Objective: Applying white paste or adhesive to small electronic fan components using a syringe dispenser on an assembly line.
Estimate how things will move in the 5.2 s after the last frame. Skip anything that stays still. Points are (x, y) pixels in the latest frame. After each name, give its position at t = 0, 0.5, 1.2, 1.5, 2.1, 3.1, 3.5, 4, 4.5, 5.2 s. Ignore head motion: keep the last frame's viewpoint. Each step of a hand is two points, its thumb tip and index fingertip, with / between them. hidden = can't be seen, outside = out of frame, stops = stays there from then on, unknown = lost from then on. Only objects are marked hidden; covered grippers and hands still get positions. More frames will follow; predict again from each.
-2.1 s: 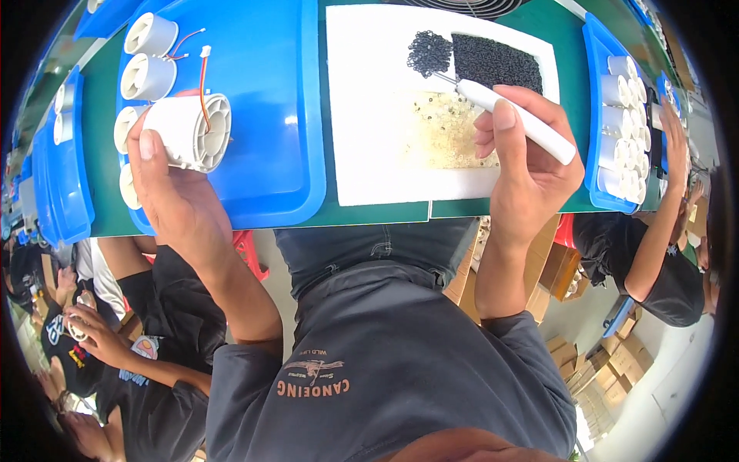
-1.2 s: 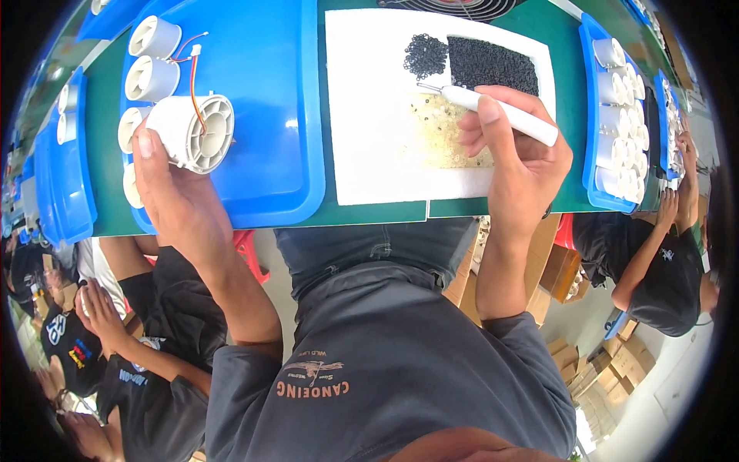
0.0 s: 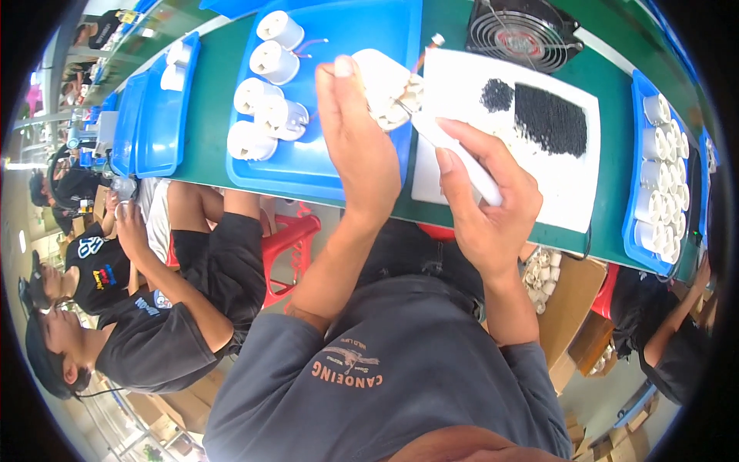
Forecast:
white pen-shaped applicator tool: (455, 156) (476, 127) (542, 144) (538, 154) (507, 143) (543, 156) (540, 149) (492, 175) (458, 176) (453, 169)
white cylindrical fan with wire: (386, 88) outside hidden hidden hidden hidden hidden hidden hidden hidden
white cylindrical fan with wire: (279, 31) (279, 31) (272, 41) (280, 27) (374, 170) (383, 170) (378, 158) (376, 102) (389, 109) (407, 105)
left hand: (336, 67)/(365, 64) outside (273, 22)/(252, 19) (260, 5)/(270, 3) (349, 135)/(372, 142) (359, 138)/(373, 146) (343, 124)/(362, 124) (329, 68)/(368, 78) (335, 78)/(365, 92) (383, 76)/(393, 102)
right hand: (446, 155)/(446, 122) (469, 125)/(465, 97) (523, 140)/(528, 118) (511, 141)/(525, 120) (487, 139)/(491, 119) (524, 147)/(532, 131) (522, 142)/(527, 127) (474, 178)/(479, 141) (447, 173)/(446, 139) (438, 168)/(440, 136)

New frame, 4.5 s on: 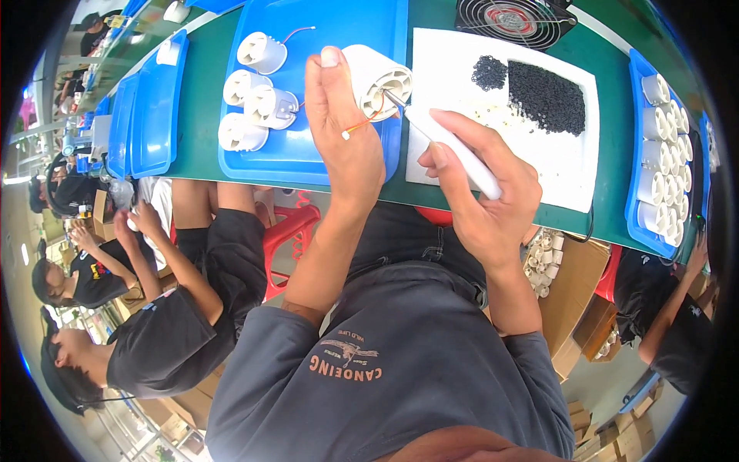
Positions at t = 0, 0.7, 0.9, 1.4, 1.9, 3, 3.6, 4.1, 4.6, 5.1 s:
white pen-shaped applicator tool: (453, 150) (447, 143) (466, 133) (504, 137) (574, 200) (551, 133) (524, 130) (519, 130) (508, 133) (552, 135)
white cylindrical fan with wire: (375, 82) (395, 79) (412, 61) outside hidden hidden hidden hidden hidden hidden
white cylindrical fan with wire: (271, 106) (271, 106) (271, 106) (271, 106) (271, 106) (312, 95) (323, 92) stops
left hand: (318, 55)/(351, 68) (368, 49)/(380, 76) (398, 29)/(401, 63) outside outside (268, 89)/(310, 62) (279, 84)/(316, 62) stops
right hand: (442, 147)/(438, 112) (431, 143)/(432, 110) (450, 130)/(451, 99) (495, 138)/(497, 101) (558, 204)/(575, 170) (523, 119)/(529, 106) (507, 125)/(508, 106) (502, 129)/(501, 101) (495, 131)/(490, 104) (533, 127)/(538, 106)

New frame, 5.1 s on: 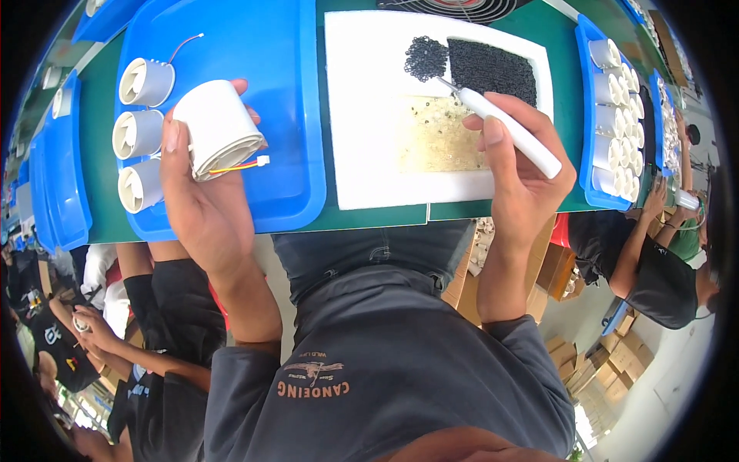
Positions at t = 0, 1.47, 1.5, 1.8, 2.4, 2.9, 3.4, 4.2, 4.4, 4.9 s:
white pen-shaped applicator tool: (508, 129) (356, 180) (357, 180) (367, 181) (378, 166) (445, 160) (414, 221) (449, 135) (466, 140) (465, 150)
white cylindrical fan with wire: (218, 128) (239, 96) (239, 97) (258, 97) (290, 73) (437, 91) (321, 121) hidden hidden hidden
left hand: (166, 132)/(206, 87) (253, 88)/(231, 74) (261, 88)/(233, 74) (212, 102)/(259, 78) (227, 60)/(268, 60) (457, 73)/outside (329, 123)/(314, 51) unknown
right hand: (486, 122)/(490, 96) (333, 187)/(329, 139) (331, 188)/(329, 139) (345, 181)/(344, 142) (356, 163)/(356, 123) (430, 152)/(439, 112) (412, 192)/(390, 161) (439, 145)/(448, 95) (451, 147)/(454, 92) (447, 158)/(450, 96)

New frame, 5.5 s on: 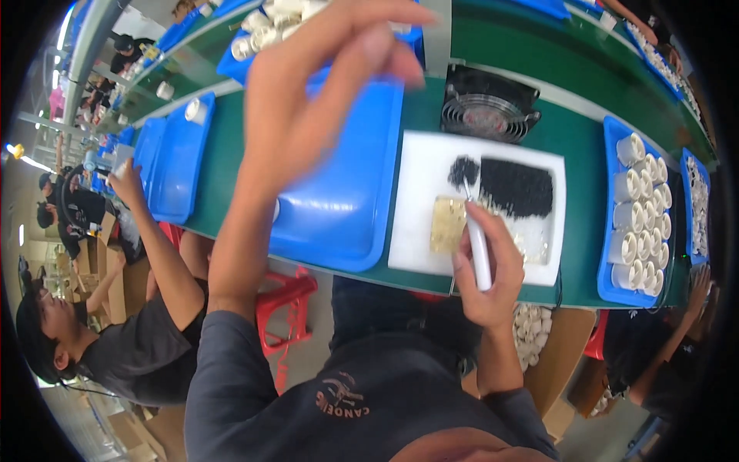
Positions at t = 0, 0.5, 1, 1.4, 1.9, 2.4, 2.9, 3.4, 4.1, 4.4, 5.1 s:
white pen-shaped applicator tool: (477, 243) (492, 244) (504, 220) (497, 222) (471, 221) (475, 222) (472, 222) (466, 233) (452, 269) (465, 269) (478, 244)
white cylindrical fan with wire: (273, 145) (273, 145) (285, 141) (296, 179) (317, 203) (321, 202) (324, 201) stops
left hand: (407, 41)/(413, 33) (370, 369)/(376, 347) (284, 143)/(278, 134) (280, 184)/(278, 152) (296, 200)/(300, 167) (305, 202)/(311, 168) (307, 202)/(311, 169) stops
right hand: (463, 256)/(470, 206) (469, 238)/(475, 207) (479, 208)/(482, 194) (473, 213)/(476, 206) (460, 226)/(456, 199) (462, 222)/(462, 199) (470, 218)/(475, 213) (460, 236)/(461, 219) (456, 290)/(435, 265) (449, 266)/(453, 246) (459, 232)/(461, 230)

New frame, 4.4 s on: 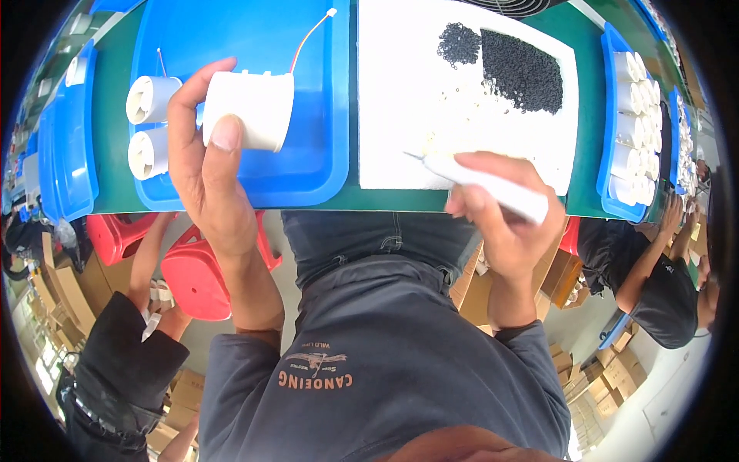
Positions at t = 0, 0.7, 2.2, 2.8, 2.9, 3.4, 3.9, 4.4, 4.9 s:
white pen-shaped applicator tool: (485, 187) (505, 153) (493, 162) (528, 121) (528, 119) (531, 112) (428, 143) (391, 142) (391, 144)
white cylindrical fan with wire: (248, 110) (250, 109) (253, 108) (252, 110) (253, 108) (226, 103) (237, 63) (256, 59) (269, 60)
left hand: (220, 118)/(215, 65) (223, 116)/(220, 63) (227, 117)/(224, 61) (228, 118)/(223, 66) (229, 116)/(224, 65) (187, 113)/(194, 75) (167, 71)/(220, 40) (183, 64)/(236, 48) (199, 60)/(251, 43)
right hand: (459, 182)/(462, 153) (477, 134)/(475, 130) (460, 154)/(464, 130) (506, 107)/(511, 86) unknown

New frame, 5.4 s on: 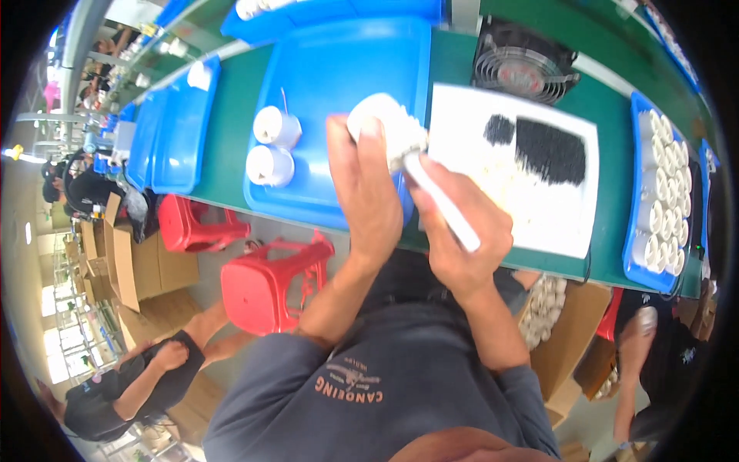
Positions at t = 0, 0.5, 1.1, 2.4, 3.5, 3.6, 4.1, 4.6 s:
white pen-shaped applicator tool: (441, 201) (504, 182) (522, 177) (548, 173) (525, 176) (525, 175) (550, 187) (545, 184)
white cylindrical fan with wire: (388, 129) (421, 90) (451, 56) hidden hidden hidden hidden hidden
white cylindrical fan with wire: (277, 127) (277, 127) (277, 127) (396, 178) (357, 151) stops
left hand: (359, 119)/(383, 127) outside (441, 64)/(434, 25) (383, 172)/(391, 132) (304, 132)/(345, 110) stops
right hand: (420, 192)/(427, 160) (488, 178)/(492, 145) (506, 175)/(513, 147) (525, 159)/(529, 141) (498, 169)/(503, 152) (502, 168)/(506, 152) (527, 177)/(534, 161) (524, 177)/(530, 160)

